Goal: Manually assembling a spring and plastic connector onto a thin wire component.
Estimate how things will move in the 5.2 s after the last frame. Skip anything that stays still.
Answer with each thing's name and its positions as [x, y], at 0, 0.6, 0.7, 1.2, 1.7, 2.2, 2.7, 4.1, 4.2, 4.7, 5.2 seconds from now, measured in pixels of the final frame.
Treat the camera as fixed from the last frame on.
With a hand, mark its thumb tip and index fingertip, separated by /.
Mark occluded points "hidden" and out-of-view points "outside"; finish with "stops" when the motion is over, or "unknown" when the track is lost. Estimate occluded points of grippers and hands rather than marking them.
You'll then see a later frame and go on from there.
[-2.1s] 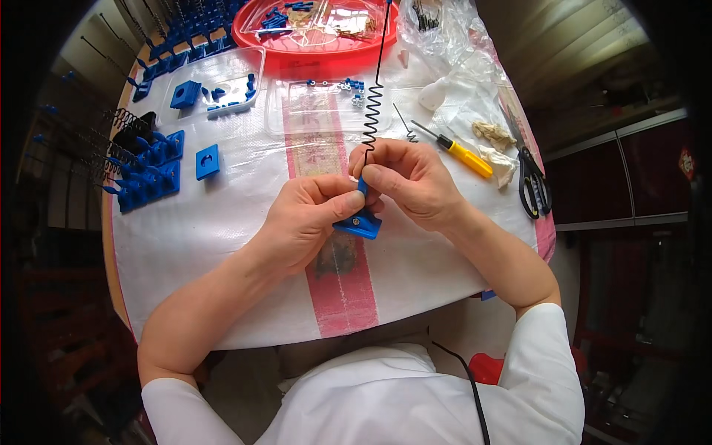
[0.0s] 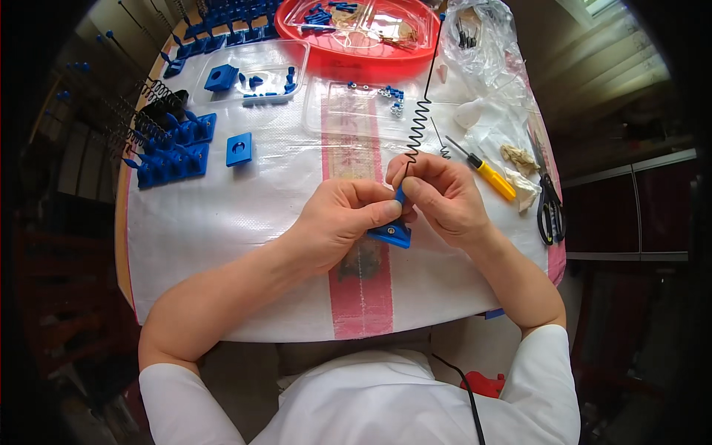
coiled antenna with blue base: [415, 142] [412, 142] [413, 142] [413, 140] [413, 140] [422, 140] [416, 141] [428, 142] [431, 140] [424, 139] [421, 139]

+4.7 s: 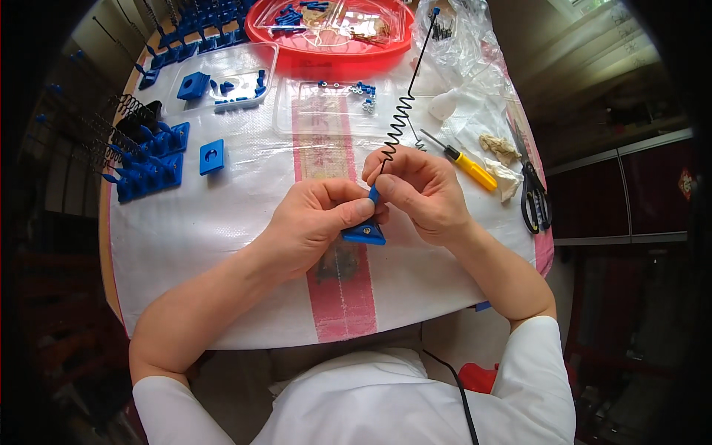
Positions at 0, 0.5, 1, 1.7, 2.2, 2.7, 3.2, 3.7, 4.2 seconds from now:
coiled antenna with blue base: [395, 133] [392, 134] [389, 134] [388, 133] [396, 132] [363, 132] [227, 90] [222, 104] [214, 104]
bare black coiled wire: [421, 146] [421, 146] [421, 146] [421, 146] [421, 146] [421, 146] [421, 146] [421, 146] [426, 173]
left hand: [369, 202]/[381, 201] [368, 202]/[380, 200] [367, 202]/[378, 200] [366, 201]/[377, 199] [374, 202]/[384, 199] [357, 194]/[360, 183] [243, 133]/[240, 125] [237, 132]/[233, 126] [236, 134]/[228, 124]
right hand: [381, 183]/[379, 186] [379, 179]/[377, 184] [377, 180]/[376, 185] [377, 181]/[374, 185] [385, 182]/[378, 182] [393, 167]/[382, 150] [495, 113]/[485, 89] [505, 175]/[501, 165] [434, 182]/[448, 183]

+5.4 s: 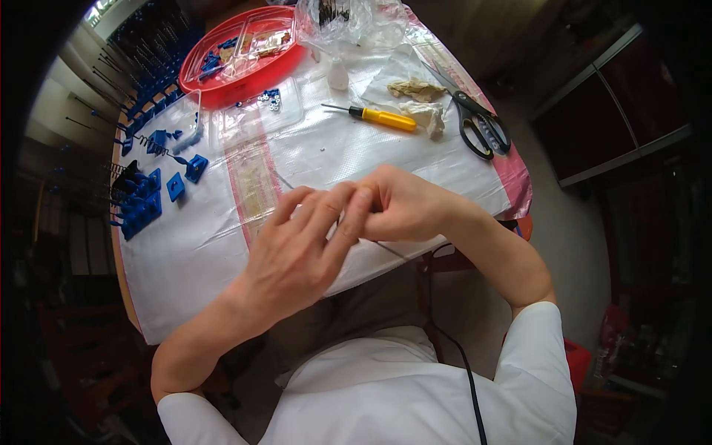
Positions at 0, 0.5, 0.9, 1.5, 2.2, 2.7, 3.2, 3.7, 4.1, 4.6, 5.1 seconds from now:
bare black coiled wire: [354, 231] [320, 185] [333, 195] [331, 220] [316, 228] [320, 235] [319, 236] [321, 223] [327, 214] [322, 219] [332, 210]
left hand: [338, 235]/[363, 191] [296, 205]/[315, 193] [314, 210]/[330, 197] [322, 220]/[345, 227] [309, 217]/[326, 228] [313, 231]/[332, 242] [318, 233]/[333, 241] [312, 224]/[320, 218] [310, 222]/[321, 209] [303, 224]/[313, 204] [312, 227]/[324, 208]
right hand: [357, 227]/[349, 233] [378, 152]/[367, 147] [382, 165]/[378, 162] [391, 167]/[382, 166] [412, 155]/[412, 162] [386, 191]/[375, 187] [391, 184]/[389, 177] [417, 157]/[411, 151] [397, 186]/[393, 177] [408, 178]/[408, 173] [403, 176]/[399, 170]

